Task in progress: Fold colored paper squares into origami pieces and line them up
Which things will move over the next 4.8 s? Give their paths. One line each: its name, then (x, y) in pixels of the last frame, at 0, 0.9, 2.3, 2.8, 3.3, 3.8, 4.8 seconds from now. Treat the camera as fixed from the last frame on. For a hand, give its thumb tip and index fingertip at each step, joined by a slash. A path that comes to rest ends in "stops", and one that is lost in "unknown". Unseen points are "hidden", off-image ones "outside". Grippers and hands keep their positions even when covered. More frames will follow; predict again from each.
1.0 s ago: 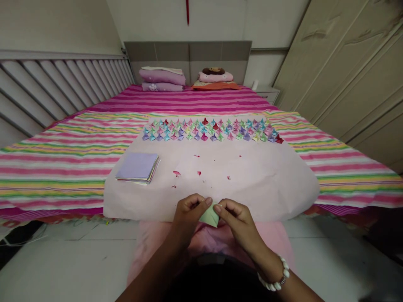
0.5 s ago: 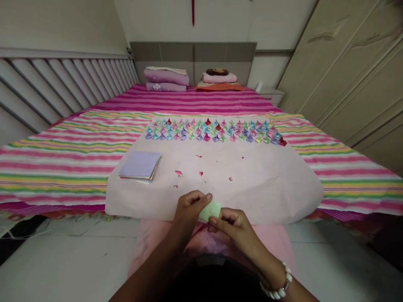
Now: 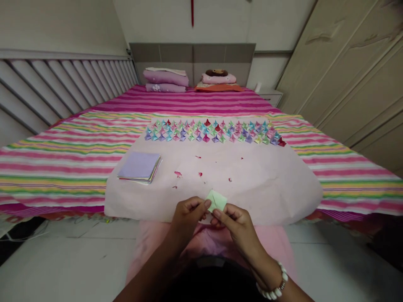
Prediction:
light green origami paper: (216, 202) (216, 203) (212, 205) (213, 208) (214, 214) stops
left hand: (211, 202)/(208, 215) (210, 208)/(205, 202) (213, 209)/(213, 208) (216, 212)/(218, 210) (214, 214)/(220, 210) (214, 210)/(216, 212) (213, 213)/(215, 209)
right hand: (214, 210)/(215, 221) (214, 212)/(214, 220) (220, 210)/(217, 201) (218, 212)/(216, 199) (218, 212)/(221, 212) (213, 216)/(217, 213) (221, 213)/(219, 210)

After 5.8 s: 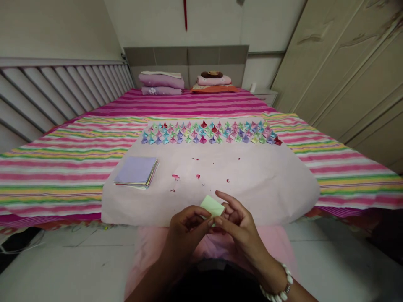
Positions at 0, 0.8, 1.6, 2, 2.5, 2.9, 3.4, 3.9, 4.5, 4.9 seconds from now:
light green origami paper: (212, 207) (212, 211) (209, 204) (206, 197) (209, 211) (208, 206) (206, 205) (208, 205) (209, 216) (209, 218)
left hand: (215, 220)/(211, 218) (213, 213)/(210, 223) (205, 200)/(207, 214) (207, 202)/(208, 210) (211, 219)/(214, 224) (198, 207)/(202, 199) (205, 209)/(206, 211) (206, 208)/(209, 210) (207, 213)/(206, 210) (205, 216)/(210, 213)
right hand: (216, 217)/(216, 196) (215, 212)/(220, 221) (217, 202)/(219, 210) (220, 199)/(215, 193) (211, 209)/(214, 212) (211, 203)/(213, 208) (207, 209)/(209, 209) (207, 208)/(211, 209) (213, 212)/(213, 209) (215, 214)/(214, 213)

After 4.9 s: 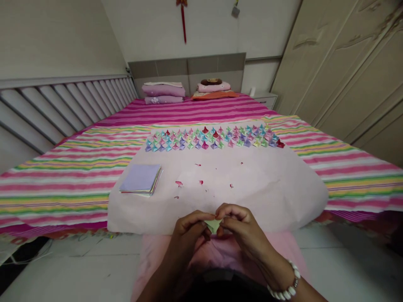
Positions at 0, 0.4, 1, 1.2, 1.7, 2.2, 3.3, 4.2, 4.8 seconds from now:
light green origami paper: (213, 225) (214, 221) (215, 223) (216, 225) (215, 225) (212, 214) (214, 221) (212, 216) (211, 217)
left hand: (209, 223)/(214, 219) (213, 222)/(212, 214) (215, 223)/(217, 220) (213, 221)/(216, 227) (210, 219)/(209, 227) (213, 217)/(214, 215) (210, 218)/(212, 221) (212, 216)/(219, 214) (215, 222)/(211, 207)
right hand: (220, 221)/(218, 219) (222, 219)/(217, 209) (216, 221)/(218, 221) (215, 221)/(219, 222) (217, 218)/(222, 225) (220, 210)/(221, 218) (213, 221)/(214, 219) (215, 213)/(205, 211) (221, 222)/(209, 222)

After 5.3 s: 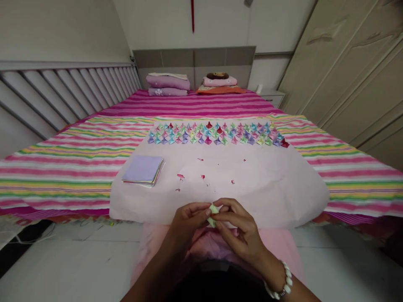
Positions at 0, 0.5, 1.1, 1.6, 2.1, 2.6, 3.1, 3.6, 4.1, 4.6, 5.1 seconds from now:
left hand: (215, 210)/(214, 206) (214, 204)/(213, 198) (211, 199)/(212, 207) (215, 204)/(216, 209) (217, 205)/(221, 208) (213, 199)/(217, 208) (211, 206)/(212, 210) (216, 212)/(217, 212) (211, 210)/(207, 210) (215, 218)/(212, 212) (217, 219)/(218, 215)
right hand: (219, 221)/(211, 220) (216, 211)/(220, 214) (218, 212)/(218, 215) (220, 205)/(220, 217) (217, 206)/(221, 215) (213, 209)/(218, 225) (217, 208)/(220, 216) (219, 210)/(220, 212) (219, 213)/(220, 203) (217, 217)/(221, 213) (220, 215)/(221, 212)

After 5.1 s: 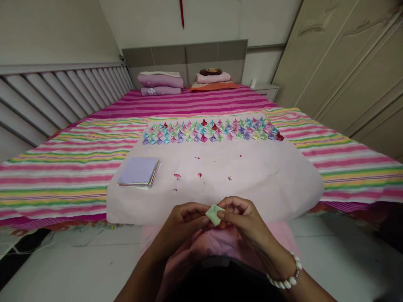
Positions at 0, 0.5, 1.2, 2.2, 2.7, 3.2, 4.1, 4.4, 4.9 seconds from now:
light green origami paper: (215, 215) (213, 215) (212, 217) (213, 212) (213, 209) (214, 209) (213, 200) (210, 203) (217, 204)
left hand: (213, 218)/(214, 213) (210, 214)/(210, 214) (209, 213)/(208, 211) (215, 212)/(210, 209) (214, 211)/(208, 204) (209, 206)/(207, 199) (213, 203)/(215, 212) (209, 204)/(210, 212) (209, 205)/(210, 204)
right hand: (216, 213)/(217, 209) (215, 215)/(217, 212) (215, 213)/(214, 211) (218, 210)/(217, 206) (216, 210)/(217, 203) (218, 207)/(220, 192) (218, 204)/(222, 190) (221, 206)/(219, 190) (217, 205)/(219, 208)

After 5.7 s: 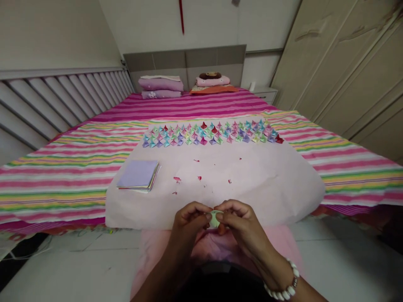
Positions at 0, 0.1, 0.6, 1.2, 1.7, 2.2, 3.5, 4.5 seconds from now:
light green origami paper: (215, 218) (214, 219) (218, 219) (216, 217) (219, 219) (214, 217) (211, 177) (205, 169)
left hand: (213, 214)/(210, 212) (212, 216)/(209, 215) (217, 219)/(211, 220) (215, 219)/(210, 212) (216, 218)/(214, 222) (211, 210)/(209, 219) (206, 181)/(208, 178) (204, 170)/(206, 171)
right hand: (216, 215)/(217, 212) (217, 216)/(219, 214) (220, 217)/(217, 209) (218, 218)/(219, 217) (217, 219)/(221, 219) (215, 210)/(222, 216) (213, 172)/(218, 179) (209, 167)/(207, 169)

